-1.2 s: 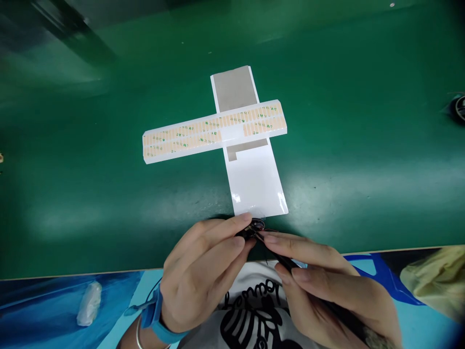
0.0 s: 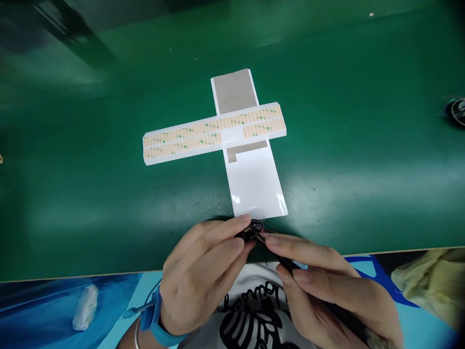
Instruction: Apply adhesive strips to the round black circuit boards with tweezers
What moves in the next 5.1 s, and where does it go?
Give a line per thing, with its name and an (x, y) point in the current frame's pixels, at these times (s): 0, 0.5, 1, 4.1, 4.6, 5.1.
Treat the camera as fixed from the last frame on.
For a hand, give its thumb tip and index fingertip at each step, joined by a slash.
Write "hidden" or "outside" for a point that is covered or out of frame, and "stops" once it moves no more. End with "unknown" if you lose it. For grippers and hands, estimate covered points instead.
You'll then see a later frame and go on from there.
black tweezers with taped handle: (327, 300) (326, 300) (326, 300) hidden (335, 309) hidden
round black circuit board: (252, 231) (252, 230) (253, 231) (253, 230) (252, 230) (214, 224)
left hand: (242, 246)/(258, 237) (241, 245)/(257, 236) (240, 246)/(256, 235) (240, 247)/(255, 240) (241, 246)/(252, 243) (226, 230)/(184, 208)
right hand: (282, 275)/(286, 270) (284, 265)/(283, 270) (285, 266)/(283, 268) unknown

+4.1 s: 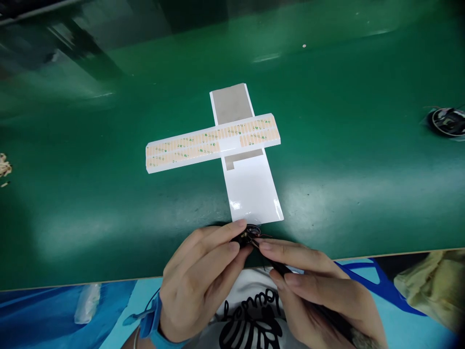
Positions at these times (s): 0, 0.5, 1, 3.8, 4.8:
round black circuit board: (248, 235) (248, 236) (199, 245) hidden hidden
left hand: (238, 251)/(250, 244) (238, 251)/(247, 247) (222, 234)/(183, 214) unknown

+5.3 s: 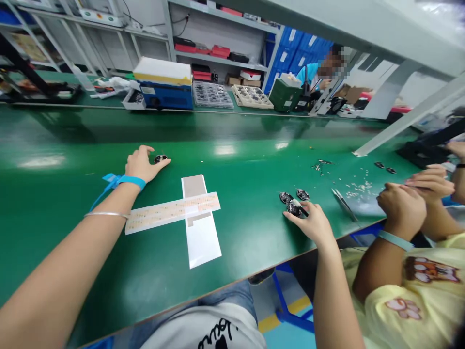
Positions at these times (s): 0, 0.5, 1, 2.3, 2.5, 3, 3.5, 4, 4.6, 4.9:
black tweezers with taped handle: (299, 209) (192, 271) (216, 207) (239, 232) (236, 243) (236, 263) (234, 267) (234, 270) (228, 287) (230, 286)
round black circuit board: (161, 160) (127, 175) stops
round black circuit board: (295, 208) (189, 274) (189, 275) (186, 268) (185, 269) (188, 268) stops
left hand: (173, 155)/(157, 152) (169, 257)/(190, 239) (188, 248)/(200, 231) (186, 280)/(190, 251) (188, 280)/(198, 258) (186, 280)/(192, 277) (183, 273)/(187, 275) (183, 274)/(187, 275) (188, 279)/(193, 267) (191, 280)/(194, 265)
right hand: (287, 210)/(298, 205) (180, 286)/(204, 271) (202, 208)/(207, 212) (219, 239)/(226, 235) (216, 249)/(221, 244) (211, 267)/(214, 261) (211, 270)/(213, 265) (211, 272)/(209, 265) (209, 279)/(203, 275) (209, 279)/(205, 273)

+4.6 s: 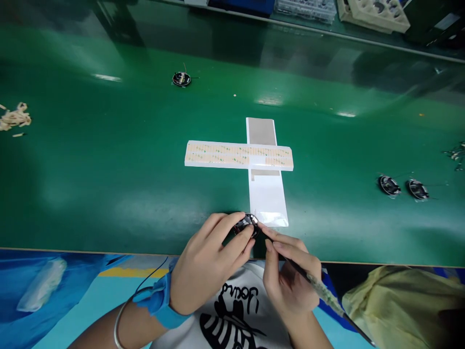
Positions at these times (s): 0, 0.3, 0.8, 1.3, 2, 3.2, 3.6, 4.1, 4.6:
black tweezers with taped handle: (305, 274) (311, 276) (316, 270) (317, 272) (310, 136) (308, 139) (309, 137) (335, 214) (317, 221)
left hand: (246, 238)/(251, 226) (249, 240)/(252, 226) (251, 237)/(254, 227) (251, 237)/(260, 216) (234, 195)/(238, 170) (233, 193)/(239, 171) (235, 192)/(243, 168) (253, 238)/(254, 207) (252, 232)/(253, 217)
right hand: (267, 246)/(272, 246) (269, 247)/(277, 246) (271, 241)/(283, 241) (274, 243)/(287, 240) (284, 144)/(294, 140) (285, 145)/(293, 141) (288, 145)/(295, 141) (297, 211)/(307, 207) (280, 221)/(286, 217)

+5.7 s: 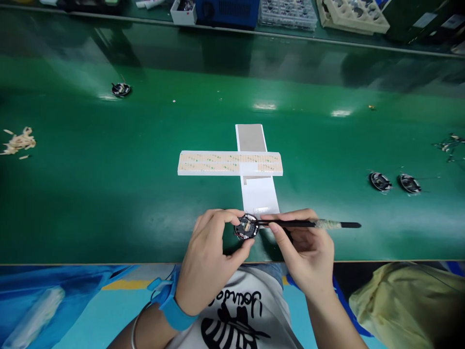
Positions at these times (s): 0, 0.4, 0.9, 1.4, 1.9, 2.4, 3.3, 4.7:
black tweezers with taped handle: (307, 224) (429, 216) (389, 191) (371, 176) (310, 194) (283, 166) (332, 211) (308, 255)
round black circuit board: (246, 227) (246, 94) (222, 96) stops
round black circuit board: (380, 181) (380, 181) (384, 183) (346, 190) (249, 233) (249, 233) (245, 228) (243, 227)
left hand: (242, 239)/(237, 231) (247, 110)/(239, 85) (261, 125)/(256, 110) (223, 229)/(233, 213) (236, 215)/(251, 193) (236, 213)/(252, 193) (243, 241)/(254, 220) (240, 234)/(246, 235)
right hand: (274, 226)/(280, 220) (381, 202)/(375, 199) (373, 192)/(401, 181) (330, 187)/(348, 194) (283, 205)/(282, 216) (261, 172)/(266, 172) (297, 209)/(306, 207) (269, 238)/(279, 235)

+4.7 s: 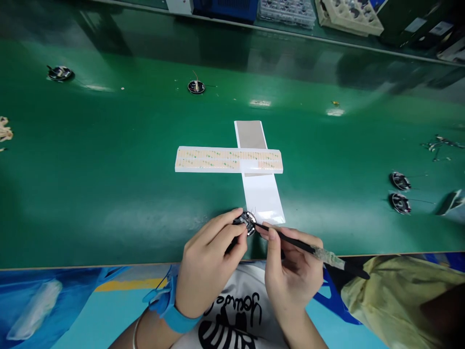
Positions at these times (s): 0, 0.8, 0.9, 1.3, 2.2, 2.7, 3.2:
black tweezers with taped handle: (311, 250) (311, 250) (311, 252) (311, 255) (312, 255) (309, 255) (308, 260)

